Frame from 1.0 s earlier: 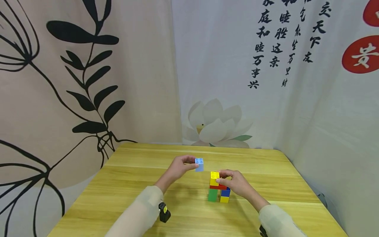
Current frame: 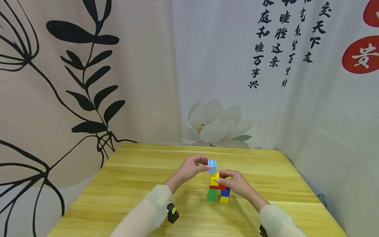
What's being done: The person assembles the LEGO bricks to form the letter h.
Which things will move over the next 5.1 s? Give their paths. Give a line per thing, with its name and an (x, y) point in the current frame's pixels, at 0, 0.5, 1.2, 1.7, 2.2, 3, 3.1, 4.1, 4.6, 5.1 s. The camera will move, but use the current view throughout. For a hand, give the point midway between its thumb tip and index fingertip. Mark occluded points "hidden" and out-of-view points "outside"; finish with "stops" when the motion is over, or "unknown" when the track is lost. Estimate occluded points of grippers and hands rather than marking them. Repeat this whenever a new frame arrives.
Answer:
right hand: (212, 177) (212, 178) (212, 178) (212, 178) (213, 178) (213, 178) (213, 178) (224, 185) (224, 187) (219, 184)

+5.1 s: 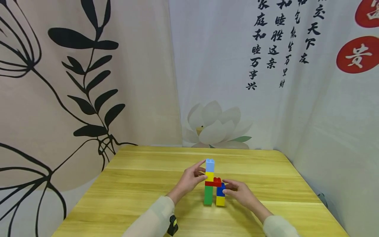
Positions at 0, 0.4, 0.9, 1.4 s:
light blue LEGO brick: (210, 166) (205, 165) (202, 167) (199, 169)
multicolored LEGO structure: (213, 188) (210, 189) (207, 189) (203, 191)
left hand: (203, 167) (199, 169) (196, 173) (193, 177)
right hand: (219, 185) (216, 189) (212, 192) (209, 194)

